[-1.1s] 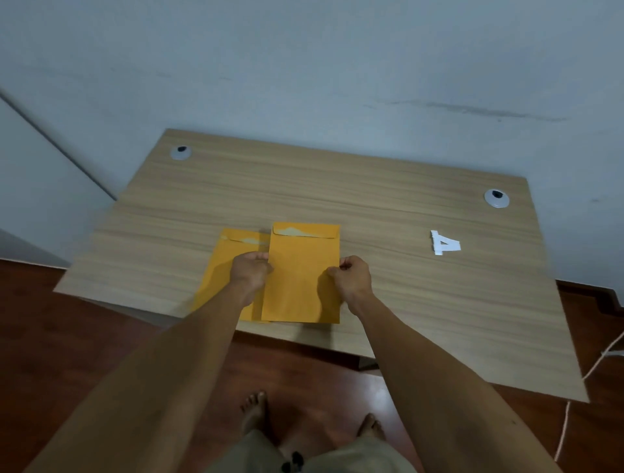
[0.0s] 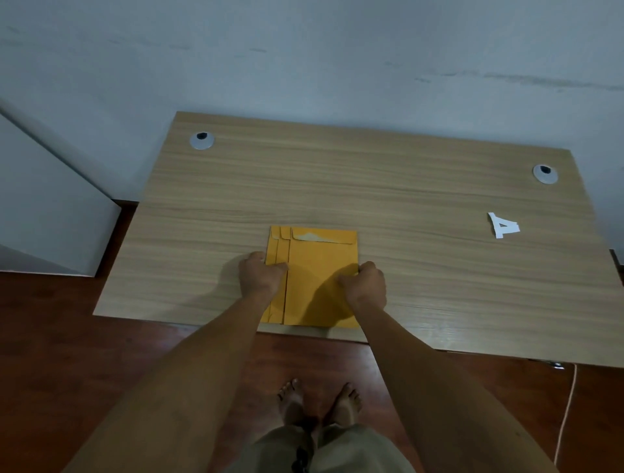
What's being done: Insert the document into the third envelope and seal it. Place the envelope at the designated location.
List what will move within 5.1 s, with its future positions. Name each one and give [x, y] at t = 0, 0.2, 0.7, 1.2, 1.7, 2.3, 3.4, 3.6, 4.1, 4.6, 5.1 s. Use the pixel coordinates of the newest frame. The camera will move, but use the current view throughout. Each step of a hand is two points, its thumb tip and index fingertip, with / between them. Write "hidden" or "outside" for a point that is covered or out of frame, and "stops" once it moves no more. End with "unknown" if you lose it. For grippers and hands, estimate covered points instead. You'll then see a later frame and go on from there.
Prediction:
stack of yellow envelopes: [314, 277] [310, 276] [319, 235] [328, 216] [330, 209] [416, 221] outside outside outside outside outside
left hand: [287, 263]/[263, 255] [292, 264]/[283, 262] [297, 226]/[299, 218] [311, 225]/[302, 207] [311, 213]/[308, 211] [396, 215]/[391, 202] outside outside outside outside outside
right hand: [340, 275]/[357, 270] [330, 274]/[350, 269] [336, 240]/[346, 236] [348, 226]/[355, 214] [350, 220]/[358, 222] [444, 235]/[450, 229] outside outside outside outside outside

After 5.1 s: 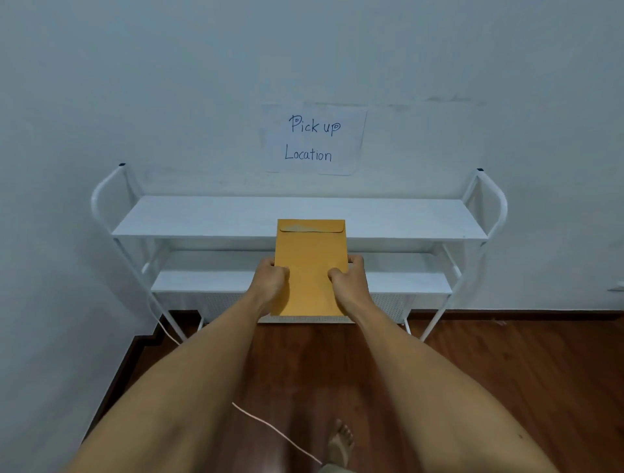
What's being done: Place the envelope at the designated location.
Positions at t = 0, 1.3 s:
stack of yellow envelopes: [311, 267] [308, 212]
left hand: [283, 272]/[288, 273] [286, 211]/[287, 215]
right hand: [334, 271]/[341, 260] [327, 216]/[331, 217]

